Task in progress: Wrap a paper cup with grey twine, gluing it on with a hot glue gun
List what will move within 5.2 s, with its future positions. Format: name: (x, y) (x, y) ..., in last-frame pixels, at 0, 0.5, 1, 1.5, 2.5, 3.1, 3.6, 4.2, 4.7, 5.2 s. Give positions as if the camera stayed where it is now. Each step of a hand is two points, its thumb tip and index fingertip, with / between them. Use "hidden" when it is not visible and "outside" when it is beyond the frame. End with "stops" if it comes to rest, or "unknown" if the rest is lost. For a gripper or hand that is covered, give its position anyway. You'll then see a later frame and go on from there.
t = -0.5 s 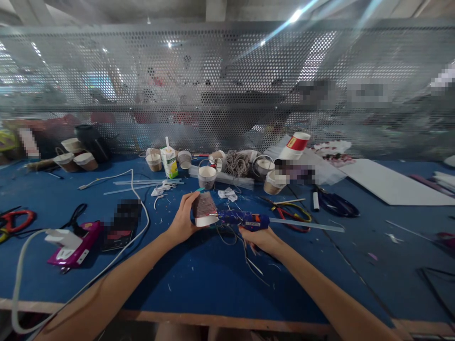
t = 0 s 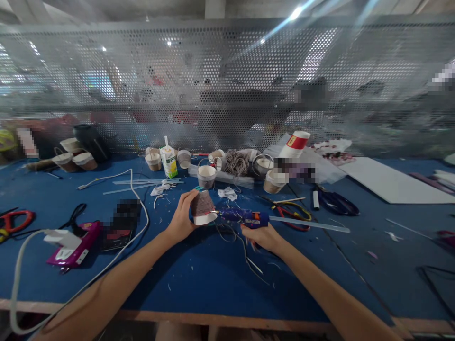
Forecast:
twine-wrapped paper cup: (203, 208) (195, 201) (192, 199) (180, 190) (199, 200) (208, 216) (216, 223) stops
grey twine strand: (226, 234) (226, 234) (226, 234) (209, 231) (225, 211) (232, 212) (232, 213) (232, 211) (228, 216) (226, 218)
left hand: (224, 218)/(214, 191) (218, 216)/(202, 184) (204, 214)/(202, 178) (190, 196)/(192, 174) (219, 210)/(210, 182) (227, 226)/(225, 199) (234, 240)/(232, 203) (230, 235)/(230, 202) (230, 236)/(225, 203) (231, 238)/(226, 204)
right hand: (256, 228)/(266, 233) (262, 220)/(269, 208) (264, 221)/(266, 196) (219, 220)/(228, 214) (250, 185)/(249, 192) (255, 199)/(256, 215) (252, 203)/(263, 223) (253, 206)/(262, 220) (248, 212)/(255, 227) (239, 216)/(247, 229)

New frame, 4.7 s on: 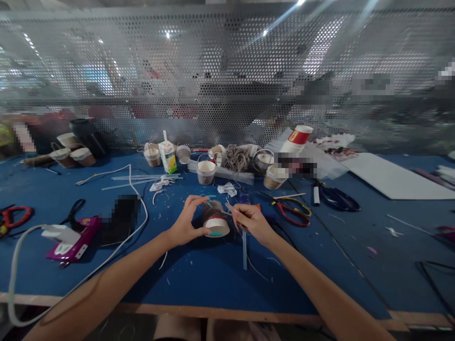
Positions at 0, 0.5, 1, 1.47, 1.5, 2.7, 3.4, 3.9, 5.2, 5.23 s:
grey twine strand: (227, 211) (225, 214) (224, 213) (223, 212) (223, 212) (223, 214) (223, 214) (223, 214) (226, 222) (226, 222)
left hand: (230, 231)/(225, 198) (230, 233)/(226, 200) (230, 236)/(229, 207) (230, 236)/(228, 208) (230, 236)/(227, 208) (229, 234)/(230, 213) (229, 235)/(228, 211) (230, 236)/(228, 212) (210, 213)/(214, 199) (204, 206)/(210, 196)
right hand: (248, 208)/(255, 223) (239, 212)/(247, 224) (236, 212)/(246, 225) (236, 213)/(246, 224) (236, 213)/(247, 224) (233, 214)/(246, 224) (235, 210)/(246, 224) stops

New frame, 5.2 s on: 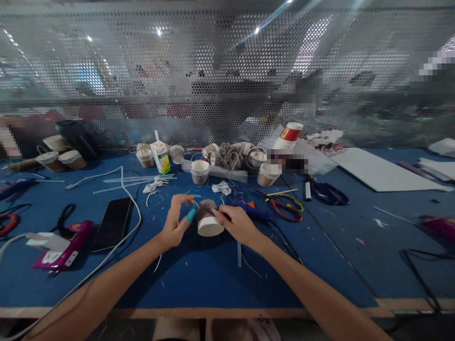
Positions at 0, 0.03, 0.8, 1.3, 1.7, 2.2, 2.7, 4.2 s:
twine-wrapped paper cup: (209, 218) (209, 218) (207, 212) (207, 209) (207, 209) (206, 208) (200, 203) (196, 197)
grey twine strand: (220, 222) (220, 222) (223, 227) (221, 231) (220, 236) (219, 232) (221, 218) (219, 236)
left hand: (204, 213)/(208, 199) (198, 206)/(204, 196) (224, 230)/(217, 192) (223, 223)/(215, 191) (222, 222)/(216, 192) (221, 220)/(215, 191) (218, 215)/(204, 189) (214, 210)/(201, 183)
right hand: (230, 210)/(242, 222) (230, 210)/(242, 221) (232, 206)/(243, 221) (239, 216)/(241, 218) (232, 224)/(240, 218) (233, 227)/(238, 218) (247, 214)/(242, 201) (268, 212)/(264, 205)

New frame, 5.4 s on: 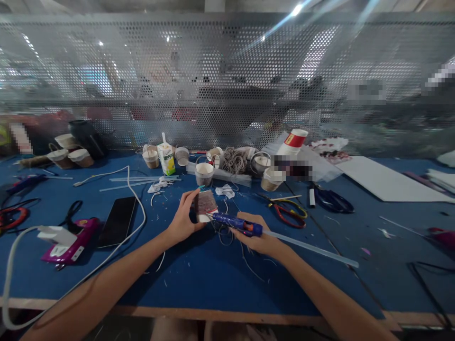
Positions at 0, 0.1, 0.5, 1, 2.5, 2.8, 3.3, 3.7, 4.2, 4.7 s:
twine-wrapped paper cup: (205, 207) (205, 207) (206, 206) (207, 205) (204, 203) (204, 202) (203, 203) (203, 202) (198, 200) (202, 205)
blue hot glue gun: (239, 224) (239, 224) (239, 223) (240, 224) (247, 220) (248, 220) (251, 218) (250, 216) (247, 213) (238, 209)
left hand: (221, 221)/(217, 189) (222, 221)/(218, 189) (222, 221)/(218, 191) (222, 220)/(216, 192) (221, 218)/(212, 193) (221, 218)/(211, 193) (222, 217)/(211, 192) (221, 218)/(210, 192) (216, 214)/(205, 185) (216, 217)/(214, 185)
right hand: (249, 226)/(257, 231) (249, 226)/(257, 231) (252, 228)/(260, 232) (254, 227)/(260, 231) (258, 223)/(268, 229) (258, 223)/(268, 228) (260, 223)/(269, 226) (259, 219)/(267, 224) (259, 228)/(263, 210) (264, 221)/(268, 199)

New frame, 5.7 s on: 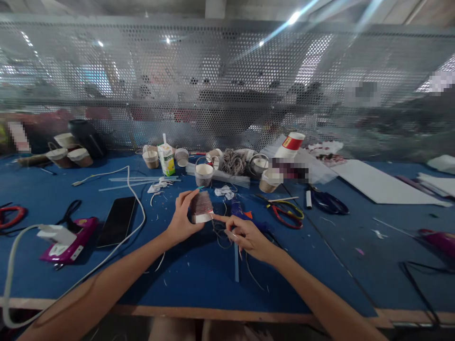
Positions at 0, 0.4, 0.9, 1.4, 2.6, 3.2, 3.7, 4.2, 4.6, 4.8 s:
twine-wrapped paper cup: (202, 207) (204, 206) (206, 205) (207, 206) (207, 207) (206, 207) (210, 209) (210, 209) (217, 218) (217, 219)
left hand: (218, 218)/(217, 190) (216, 220)/(215, 190) (220, 220)/(216, 193) (220, 221)/(215, 193) (218, 222)/(215, 195) (222, 222)/(213, 194) (224, 227)/(216, 196) (224, 228)/(218, 196) (231, 242)/(226, 199) (230, 239)/(227, 199)
right hand: (243, 233)/(249, 235) (254, 225)/(254, 232) (256, 222)/(256, 233) (258, 218)/(261, 237) (260, 209)/(258, 227) (268, 204)/(265, 223) (268, 208)/(263, 228) (269, 209)/(268, 214) (242, 237)/(245, 201) (239, 237)/(243, 202)

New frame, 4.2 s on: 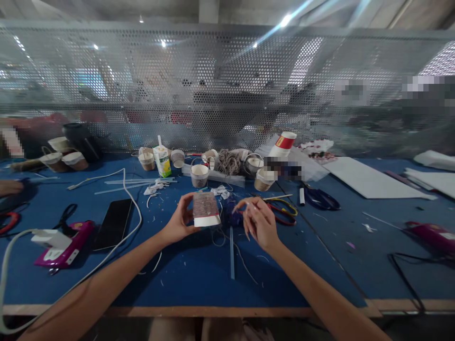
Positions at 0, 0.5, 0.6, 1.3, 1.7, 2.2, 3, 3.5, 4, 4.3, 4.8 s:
twine-wrapped paper cup: (206, 209) (213, 217) (213, 219) (189, 196) (197, 203) (200, 206) (201, 208) (200, 208) (198, 207) stops
blue hot glue gun: (233, 213) (233, 213) (233, 213) (237, 213) (238, 211) (246, 206) (231, 223) (233, 222) (236, 220) (239, 218) (241, 217)
left hand: (220, 227)/(214, 196) (227, 241)/(222, 199) (227, 238)/(223, 199) (211, 207)/(193, 185) (216, 215)/(206, 190) (217, 219)/(211, 191) (216, 221)/(213, 194) (217, 221)/(213, 194) (218, 218)/(208, 193) (217, 218)/(206, 193) (216, 219)/(205, 194)
right hand: (264, 206)/(262, 212) (238, 236)/(240, 200) (235, 235)/(239, 201) (257, 222)/(258, 208) (261, 219)/(259, 212) (254, 215)/(254, 221) (241, 227)/(250, 234) (245, 227)/(253, 233) (248, 226)/(257, 231) (249, 224)/(258, 230) (250, 221)/(259, 228)

